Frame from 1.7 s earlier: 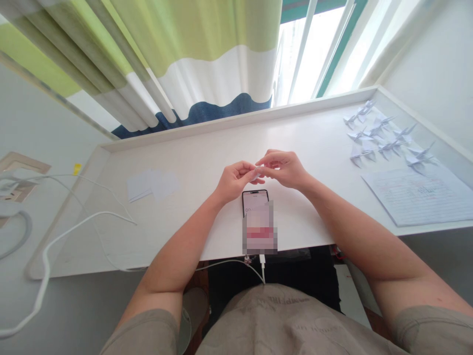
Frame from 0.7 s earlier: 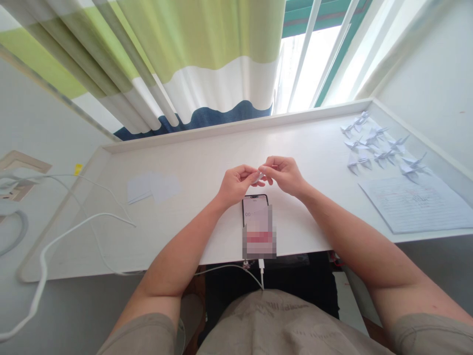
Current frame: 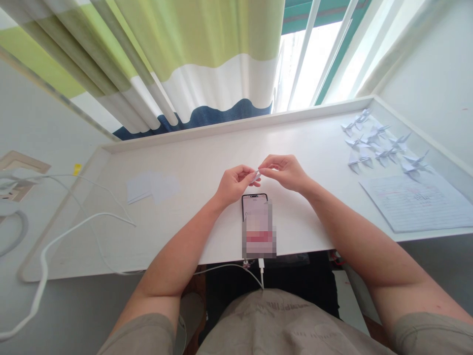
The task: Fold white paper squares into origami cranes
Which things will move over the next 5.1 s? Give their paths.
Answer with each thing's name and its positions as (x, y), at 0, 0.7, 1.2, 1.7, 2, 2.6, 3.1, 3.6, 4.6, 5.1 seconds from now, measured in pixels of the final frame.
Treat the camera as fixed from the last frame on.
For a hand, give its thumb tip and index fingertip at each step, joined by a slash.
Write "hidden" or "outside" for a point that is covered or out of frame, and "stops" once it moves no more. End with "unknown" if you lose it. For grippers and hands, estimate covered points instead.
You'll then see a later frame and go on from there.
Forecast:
white origami crane: (257, 175) (257, 171) (254, 165) (253, 166) (253, 167) (255, 169) (256, 170) (254, 167) (256, 170) (257, 171)
left hand: (261, 174)/(256, 177) (261, 171)/(257, 172) (256, 168)/(256, 168) (254, 169)/(255, 168) (255, 168)/(254, 167) (257, 170)/(256, 170) (259, 172)/(257, 173) (258, 168)/(254, 168) (254, 167)/(249, 166) (254, 169)/(249, 169)

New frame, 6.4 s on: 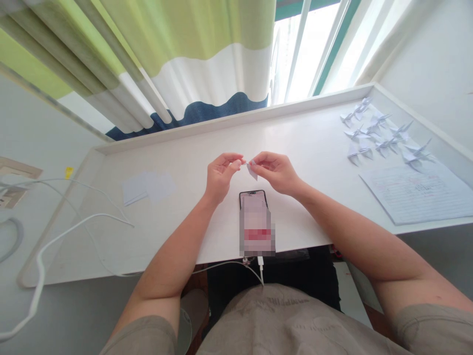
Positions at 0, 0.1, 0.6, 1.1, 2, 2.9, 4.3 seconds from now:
left hand: (243, 161)/(242, 160) (242, 161)/(244, 162) (246, 166)/(244, 166) (247, 164)/(245, 165) (247, 163)/(245, 166) (252, 166)/(247, 169) (251, 167)/(249, 164)
right hand: (249, 167)/(251, 169) (249, 167)/(251, 169) (249, 167)/(251, 169) (249, 167)/(251, 169) (247, 167)/(250, 170) (253, 159)/(252, 159) (248, 164)/(250, 163)

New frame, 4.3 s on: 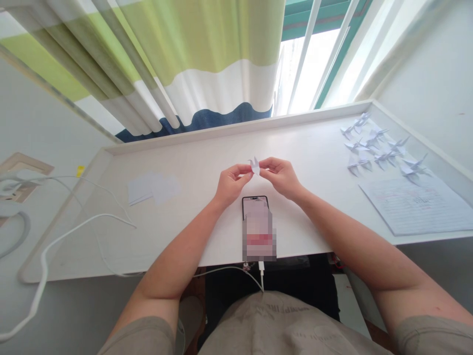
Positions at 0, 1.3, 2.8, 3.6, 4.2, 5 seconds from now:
white origami crane: (255, 169) (256, 168) (252, 165) (337, 157) (344, 134) (338, 139)
left hand: (256, 173)/(254, 170) (258, 174)/(251, 168) (252, 166)/(245, 165) (334, 147)/(323, 141) (338, 131)/(333, 126) (250, 143)/(250, 141)
right hand: (253, 170)/(255, 169) (259, 164)/(256, 168) (256, 163)/(257, 176) (336, 167)/(337, 176) (345, 146)/(349, 145) (278, 153)/(289, 153)

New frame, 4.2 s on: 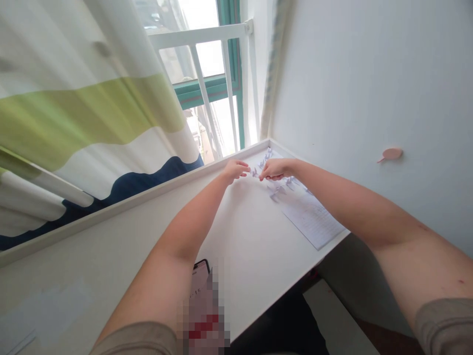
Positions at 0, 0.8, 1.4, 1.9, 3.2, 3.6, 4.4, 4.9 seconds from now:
white paper square: (65, 302) (65, 302) (65, 302) (84, 309) (190, 214) (190, 215) (188, 222) (191, 224)
left hand: (252, 172)/(247, 168) (177, 205)/(178, 202) outside/(49, 352) outside/(50, 352) (178, 223)/(182, 217) (178, 225)/(183, 217) (175, 235)/(180, 227) (167, 238)/(174, 233)
right hand: (260, 183)/(262, 182) (205, 209)/(212, 209) (38, 354)/outside (60, 331)/(68, 328) (183, 225)/(195, 222) (184, 224)/(192, 219) (184, 232)/(187, 229) (190, 223)/(188, 224)

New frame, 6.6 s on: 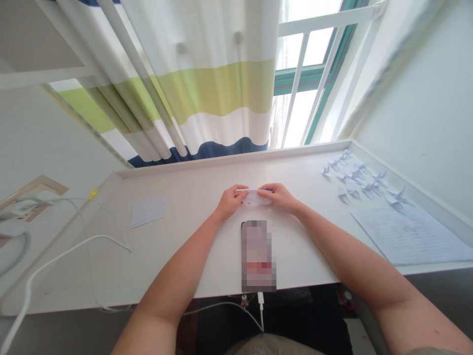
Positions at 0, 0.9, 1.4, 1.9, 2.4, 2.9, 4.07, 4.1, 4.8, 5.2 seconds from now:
left hand: (252, 190)/(249, 191) (252, 193)/(248, 195) (254, 193)/(250, 199) (254, 193)/(251, 203) (254, 193)/(251, 202) (252, 191)/(249, 201) (252, 192)/(249, 201) (251, 191)/(249, 201) (251, 191)/(247, 199) (250, 189)/(245, 199)
right hand: (256, 191)/(256, 196) (256, 187)/(259, 191) (256, 186)/(258, 193) (255, 188)/(260, 195) (256, 185)/(258, 195) (257, 184)/(261, 198) (257, 186)/(261, 202) (256, 186)/(260, 203) stops

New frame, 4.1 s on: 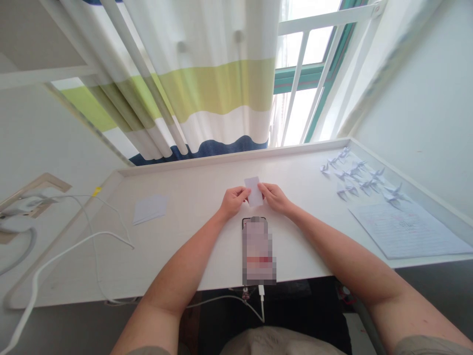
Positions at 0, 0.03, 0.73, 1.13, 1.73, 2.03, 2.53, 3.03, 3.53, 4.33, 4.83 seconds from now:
left hand: (253, 189)/(250, 198) (252, 188)/(249, 198) (252, 188)/(248, 196) (250, 187)/(246, 196) (249, 186)/(245, 195) (252, 189)/(248, 198) (251, 187)/(248, 197) (253, 186)/(244, 196) (247, 184)/(242, 191) (244, 190)/(248, 191) (253, 195)/(248, 184)
right hand: (258, 183)/(261, 199) (257, 183)/(261, 200) (256, 184)/(259, 202) (253, 188)/(261, 204) (253, 191)/(264, 203) (254, 187)/(260, 199) (253, 190)/(263, 204) (249, 191)/(247, 191) (259, 188)/(257, 186) (262, 184)/(259, 188) (254, 194)/(256, 191)

